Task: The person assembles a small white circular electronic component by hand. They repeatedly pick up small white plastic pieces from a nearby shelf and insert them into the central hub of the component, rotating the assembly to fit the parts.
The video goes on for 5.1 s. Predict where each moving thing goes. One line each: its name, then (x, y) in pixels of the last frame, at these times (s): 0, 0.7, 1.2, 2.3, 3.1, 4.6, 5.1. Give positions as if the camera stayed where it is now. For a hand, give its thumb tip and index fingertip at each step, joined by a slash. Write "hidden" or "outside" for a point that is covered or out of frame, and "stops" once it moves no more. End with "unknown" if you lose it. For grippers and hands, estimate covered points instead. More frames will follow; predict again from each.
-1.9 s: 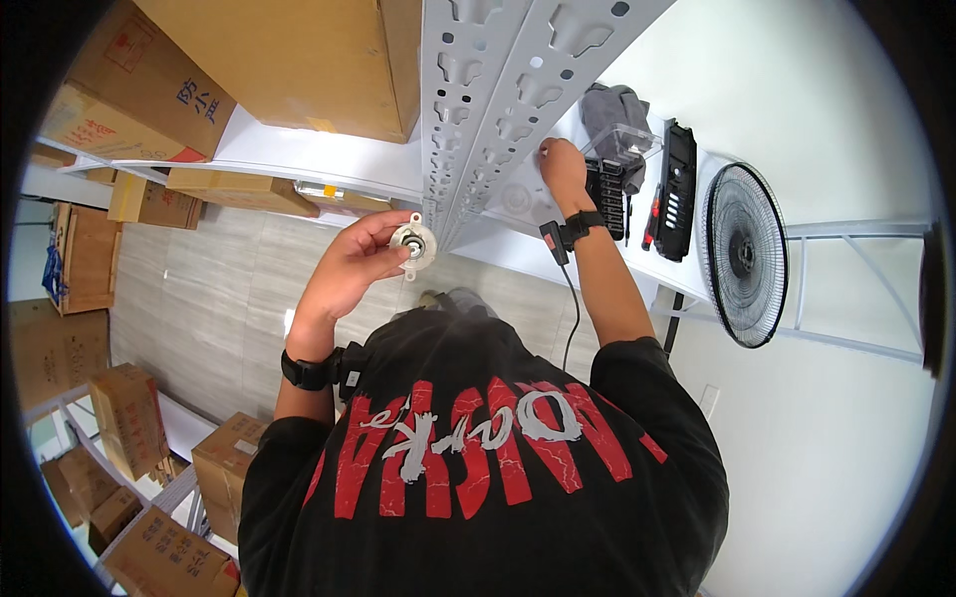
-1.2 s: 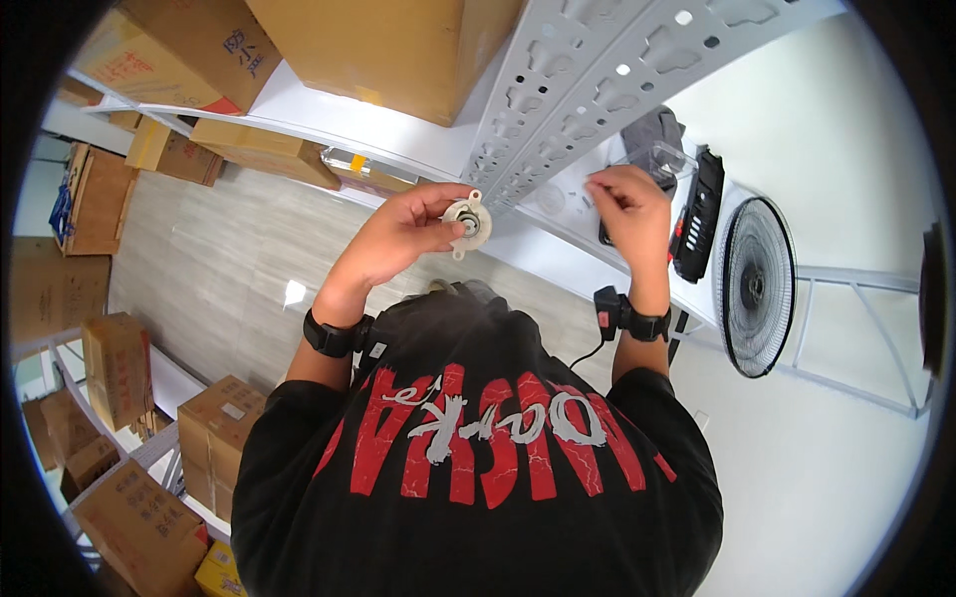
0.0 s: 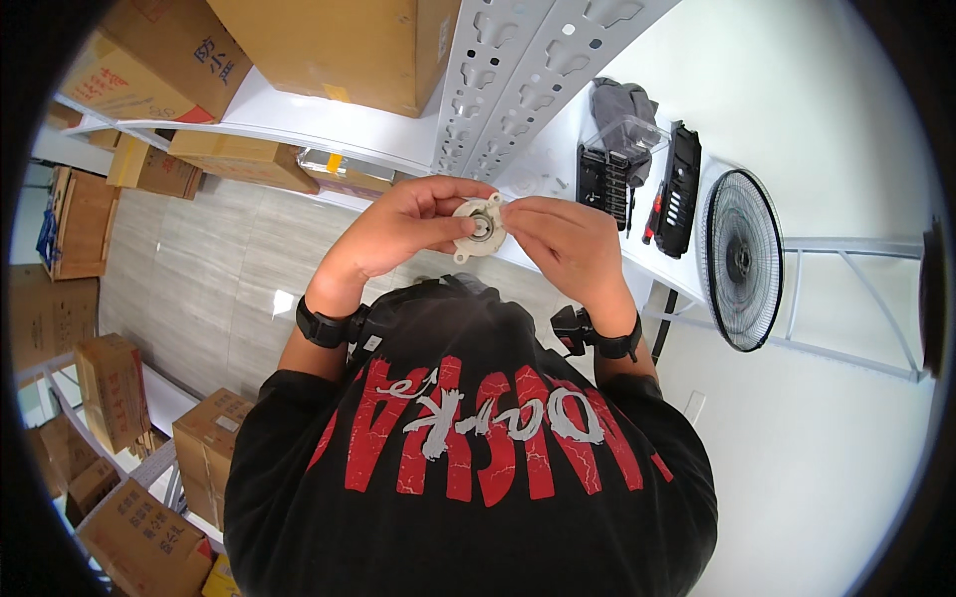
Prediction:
white circular motor housing: (480, 227) (476, 230) (461, 234) (432, 231) (441, 228) (470, 233) (474, 234)
tiny white plastic piece: (499, 210) (492, 214) (481, 213) (448, 210) (459, 208) hidden hidden
left hand: (472, 225)/(492, 196) (466, 231)/(490, 197) (451, 223)/(477, 203) (426, 222)/(453, 199) (435, 221)/(466, 192) (472, 252)/(495, 223) (477, 246)/(498, 217)
right hand: (518, 230)/(510, 218) (515, 233)/(500, 218) (493, 224)/(489, 211) (468, 221)/(459, 208) (482, 226)/(467, 214) (498, 252)/(508, 235) (503, 254)/(509, 237)

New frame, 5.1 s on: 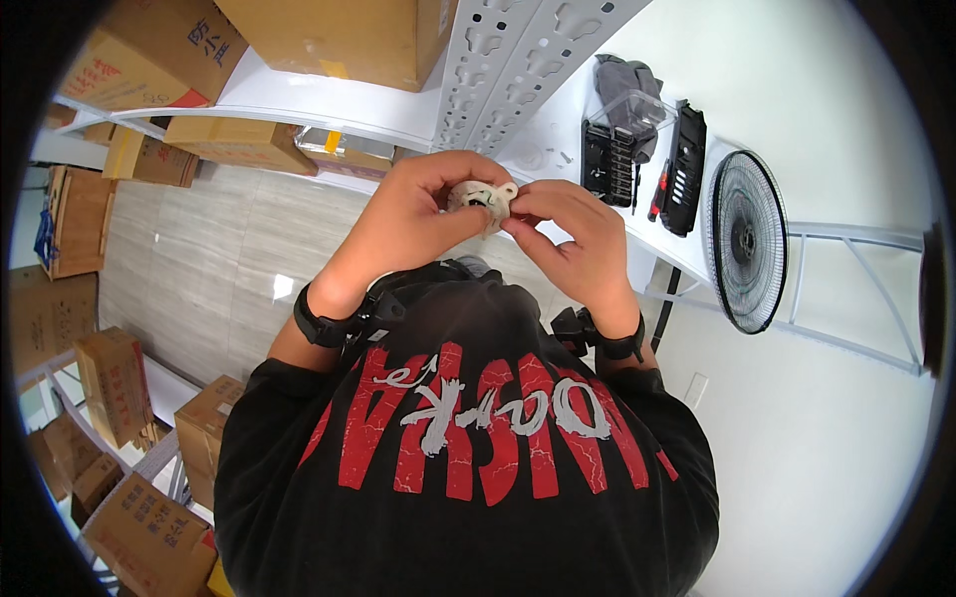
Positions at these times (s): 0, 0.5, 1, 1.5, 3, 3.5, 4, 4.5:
white circular motor housing: (481, 204) (500, 198) (526, 186) (525, 197) (518, 188) (488, 190) (467, 185) (463, 186)
left hand: (484, 217)/(505, 187) (486, 205)/(512, 170) (512, 196)/(537, 157) (513, 199)/(529, 167) (506, 189)/(515, 160) (479, 195)/(486, 162) (459, 190)/(463, 156) (457, 194)/(459, 156)
right hand: (511, 226)/(517, 207) (526, 212)/(529, 195) (553, 201)/(555, 183) (552, 204)/(544, 181) (550, 197)/(540, 170) (539, 205)/(528, 184) (552, 130)/(555, 124) (560, 130)/(557, 123)

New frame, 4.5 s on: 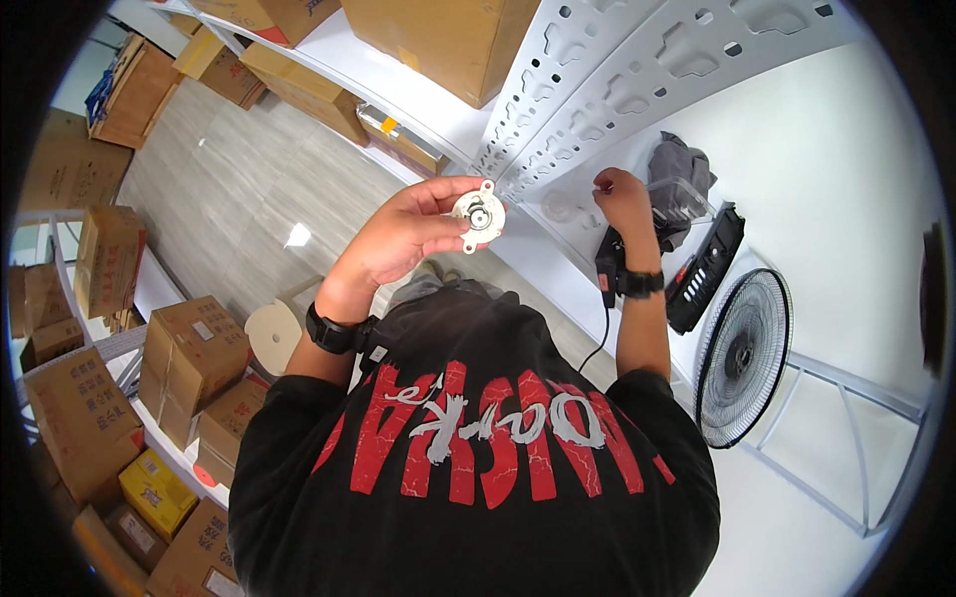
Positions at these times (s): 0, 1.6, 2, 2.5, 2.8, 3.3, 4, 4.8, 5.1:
white circular motor housing: (478, 216) (503, 245) (499, 241) (503, 237) (506, 242) (507, 241) (506, 249) (507, 256) (509, 257)
small white plastic gear: hidden (554, 233) (546, 230) (537, 222) (530, 225) (528, 225) (523, 236) (526, 242) (528, 248)
left hand: (468, 222)/(486, 186) (498, 248)/(519, 205) (496, 245)/(514, 201) (500, 242)/(520, 201) (501, 238)/(524, 203) (504, 239)/(527, 203) (506, 251)/(530, 217) (508, 257)/(534, 220) (518, 257)/(540, 222)
right hand: (599, 192)/(599, 185) (561, 240)/(561, 224) (555, 246)/(550, 227) (543, 237)/(547, 221) (539, 233)/(543, 221) (538, 233)/(540, 224) (537, 246)/(538, 237) (542, 252)/(541, 245) (544, 265)/(542, 256)

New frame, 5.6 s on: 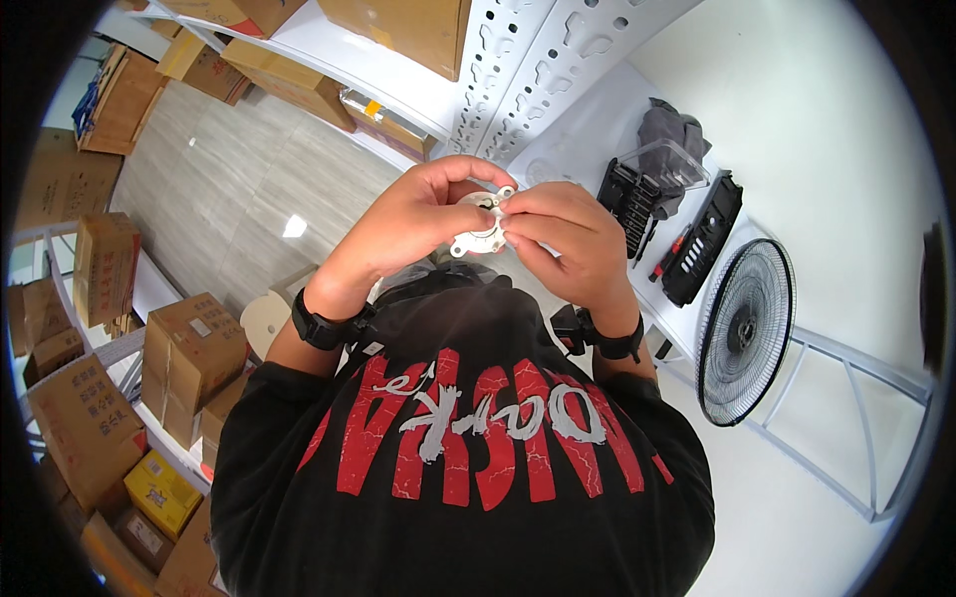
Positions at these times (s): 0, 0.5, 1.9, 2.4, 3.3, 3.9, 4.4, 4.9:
white circular motor housing: (480, 222) (488, 216) (480, 203) (476, 202) (490, 199) (487, 201) stops
small white plastic gear: (497, 213) (503, 207) (494, 193) (488, 191) (504, 189) (500, 191) stops
left hand: (485, 221)/(509, 188) (484, 197)/(506, 186) (478, 192)/(497, 170) (474, 195)/(494, 172) (484, 199)/(506, 169) (484, 213)/(508, 171) (476, 199)/(500, 171) (475, 195)/(499, 171)
right hand: (518, 234)/(515, 226) (525, 230)/(522, 201) (507, 224)/(505, 187) (502, 227)/(501, 192) (518, 229)/(517, 188) (514, 228)/(515, 187) (508, 227)/(510, 186) (506, 229)/(503, 181)

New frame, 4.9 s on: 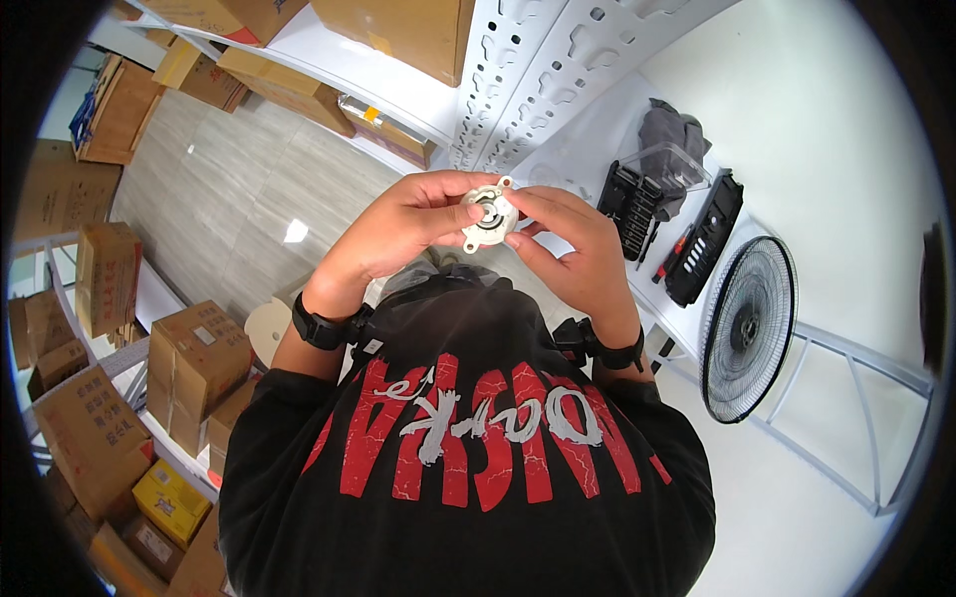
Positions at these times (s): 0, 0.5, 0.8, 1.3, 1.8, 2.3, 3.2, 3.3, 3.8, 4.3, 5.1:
white circular motor housing: (488, 215) (488, 211) (478, 209) (454, 204) (445, 196) (461, 188) (375, 182) (364, 184) (351, 173) (349, 173) (360, 187)
small white plastic gear: (502, 204) (501, 201) (490, 199) (465, 195) (456, 185) (475, 176) (390, 166) (378, 167) (365, 156) (360, 156) (375, 176)
small gear with metal pinion: hidden hidden hidden hidden hidden (589, 153) (418, 175) (403, 177) (372, 171) (372, 183) (402, 188)
left hand: (480, 206)/(503, 180) (481, 206)/(502, 181) (469, 208)/(488, 179) (448, 200)/(465, 178) (436, 191)/(451, 166) (454, 185)/(472, 157) (366, 179)/(399, 136) (354, 183)/(386, 139) (345, 170)/(370, 135) (337, 162)/(370, 138) (358, 191)/(384, 152)
right hand: (512, 239)/(509, 192) (514, 240)/(513, 194) (508, 242)/(504, 196) (580, 162)/(581, 147) (565, 156)/(565, 150) (592, 162)/(589, 151) (432, 182)/(420, 158) (417, 185)/(403, 161) (386, 175)/(379, 161) (381, 189)/(371, 166) (411, 184)/(409, 178)

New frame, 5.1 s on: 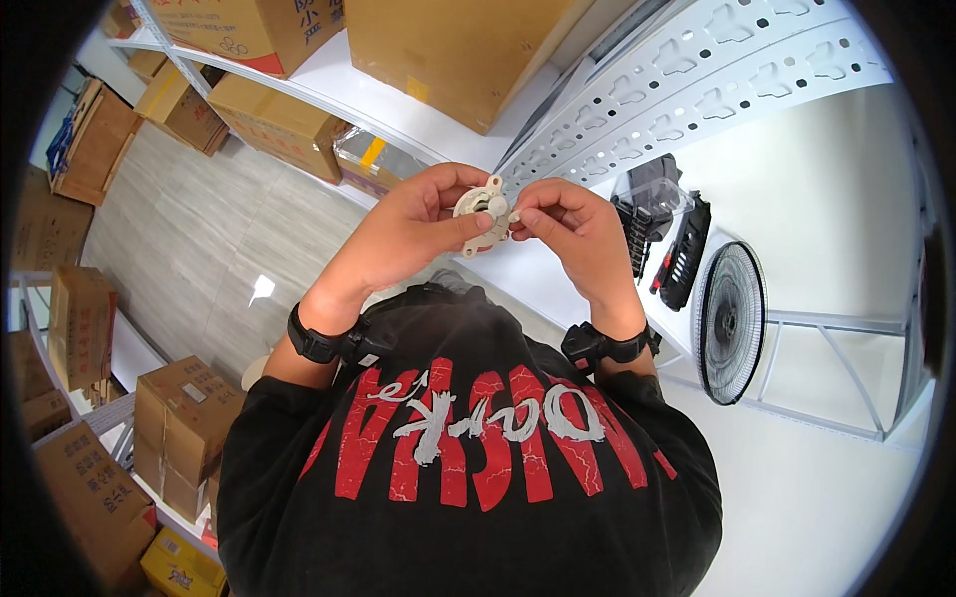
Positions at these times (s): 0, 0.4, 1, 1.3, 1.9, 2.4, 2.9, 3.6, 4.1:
white circular motor housing: (482, 215) (492, 216) (504, 214) (504, 210) (498, 208) (492, 203) (481, 197) stops
small gear with metal pinion: (514, 218) (520, 222) (530, 229) (532, 230) (526, 225) (517, 219) (503, 213) (493, 214) (495, 218)
left hand: (491, 218)/(497, 187) (500, 226)/(509, 187) (512, 235)/(519, 191) (512, 233)/(520, 188) (505, 228)/(514, 184) (506, 225)/(506, 182) (495, 214)/(497, 181) (491, 213)/(488, 190) (492, 219)/(492, 189)

